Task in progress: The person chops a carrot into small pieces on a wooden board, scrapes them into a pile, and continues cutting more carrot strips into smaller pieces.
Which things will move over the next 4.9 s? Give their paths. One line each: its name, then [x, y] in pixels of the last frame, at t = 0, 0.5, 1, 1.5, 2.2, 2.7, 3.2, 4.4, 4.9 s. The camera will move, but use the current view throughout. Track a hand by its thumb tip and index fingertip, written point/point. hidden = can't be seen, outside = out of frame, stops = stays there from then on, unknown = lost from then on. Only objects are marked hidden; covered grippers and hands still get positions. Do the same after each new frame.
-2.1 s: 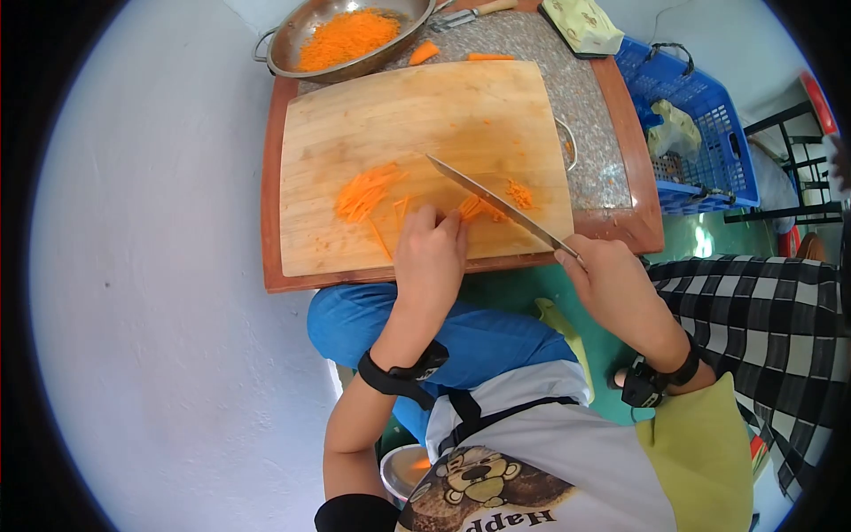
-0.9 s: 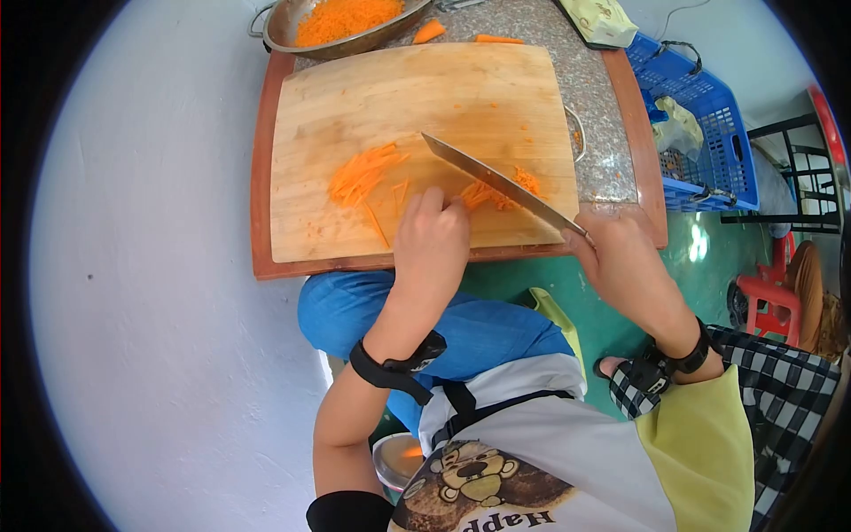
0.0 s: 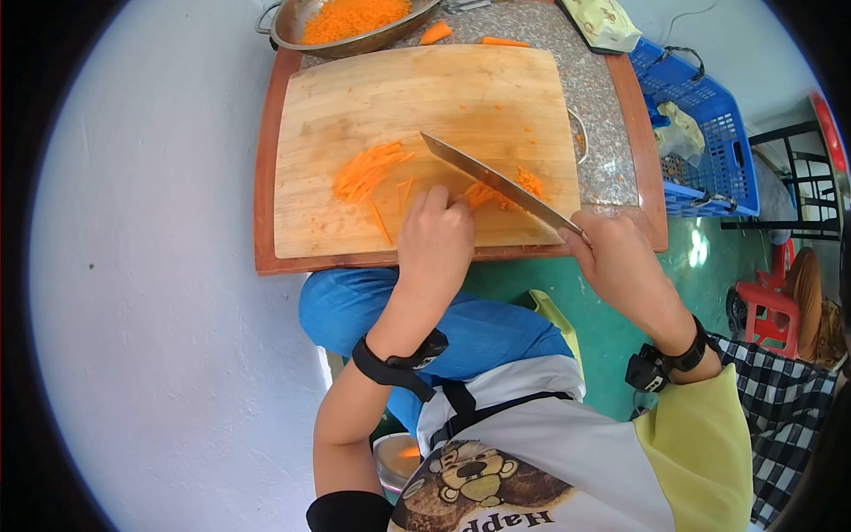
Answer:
large kitchen knife: [508, 189] [509, 182] [503, 195] [495, 181] [503, 199] [496, 191] [503, 200] [495, 196] [481, 193]
right hand: [567, 233]/[583, 241] [567, 233]/[583, 241] [564, 245]/[577, 250] [555, 236]/[566, 241] [558, 252]/[573, 260] [550, 246]/[562, 253] [556, 254]/[570, 263] [551, 248]/[566, 257] [540, 245]/[551, 253]

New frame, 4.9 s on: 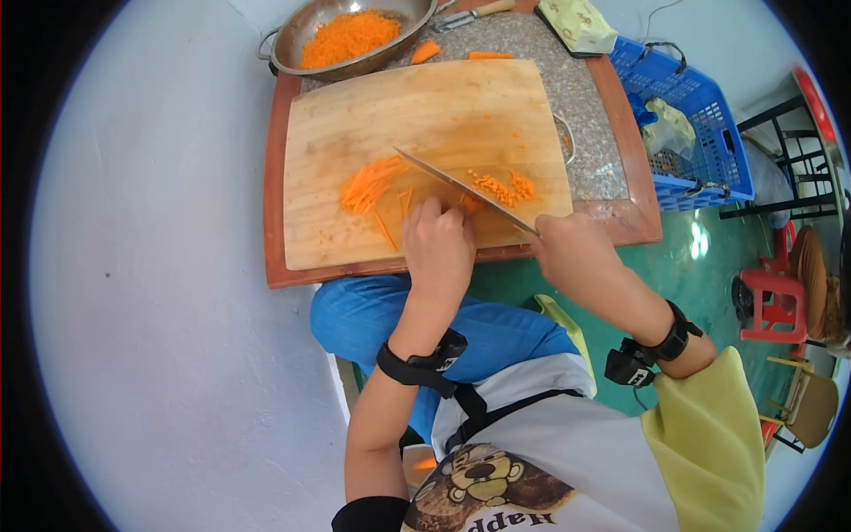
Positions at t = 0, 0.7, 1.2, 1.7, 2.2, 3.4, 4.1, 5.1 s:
large kitchen knife: [476, 196] [484, 196] [480, 190] [489, 198] [481, 196] [486, 204] [497, 210] [507, 208]
right hand: [534, 239]/[546, 247] [537, 238]/[551, 249] [532, 230]/[547, 241] [545, 243]/[558, 250] [537, 237]/[553, 244] [542, 250]/[554, 253] [555, 254]/[569, 257] [570, 254]/[578, 256]

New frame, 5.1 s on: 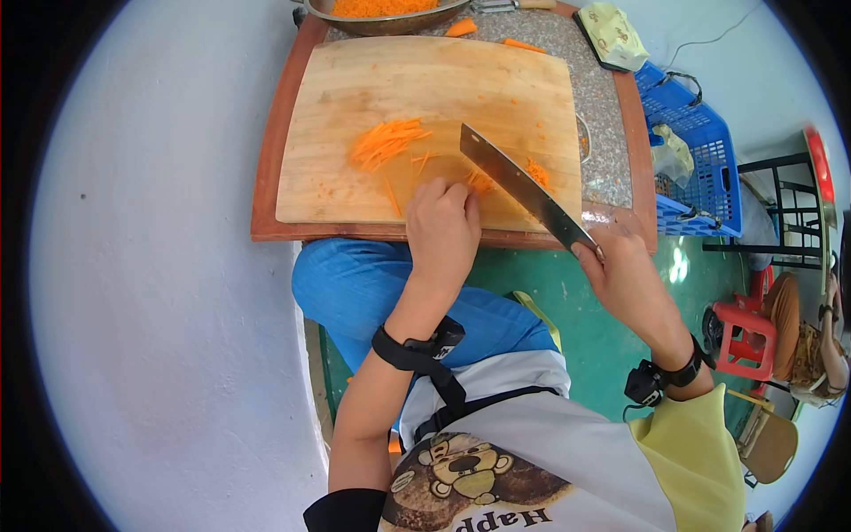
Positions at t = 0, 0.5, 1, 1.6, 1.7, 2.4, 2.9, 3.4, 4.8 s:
large kitchen knife: [527, 192] [523, 198] [529, 197] [525, 201] [521, 199] [544, 191] [534, 198] [537, 201] [522, 200]

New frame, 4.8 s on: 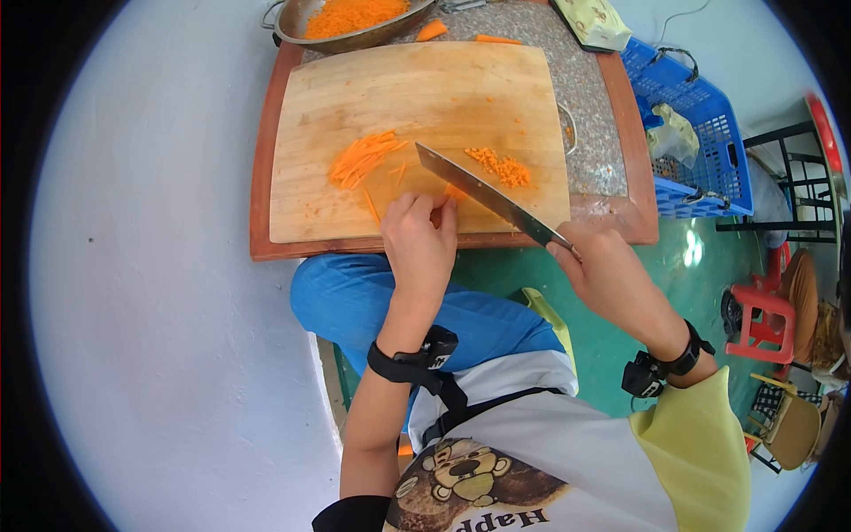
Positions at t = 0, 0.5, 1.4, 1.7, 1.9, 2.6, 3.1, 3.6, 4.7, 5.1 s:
right hand: [554, 247]/[566, 249] [558, 254]/[557, 241] [560, 253]/[569, 247] [561, 251]/[571, 244] [561, 246]/[567, 239] [567, 251]/[577, 242] [563, 258]/[567, 248] [568, 254]/[575, 245] stops

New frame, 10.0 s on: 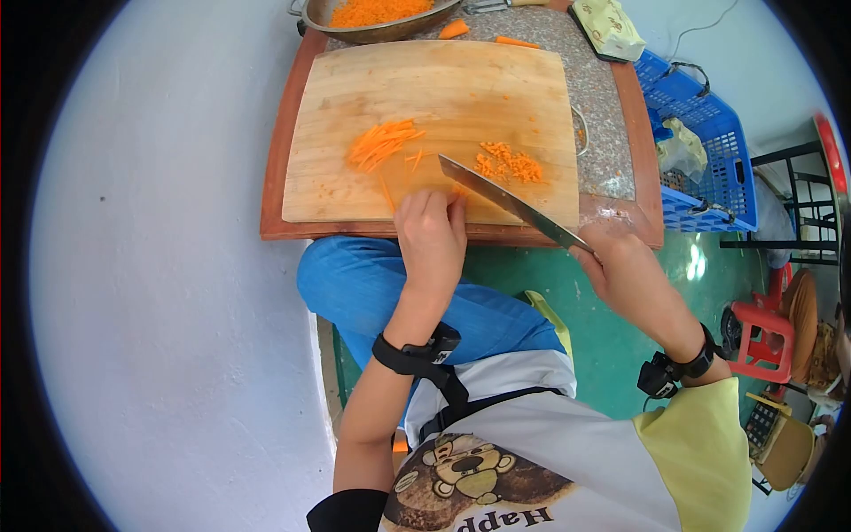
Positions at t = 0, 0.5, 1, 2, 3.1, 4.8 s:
right hand: [577, 252]/[578, 239] [575, 254]/[582, 247] [575, 252]/[581, 244] [579, 247]/[587, 247] [571, 251]/[584, 248] [573, 257]/[587, 254]

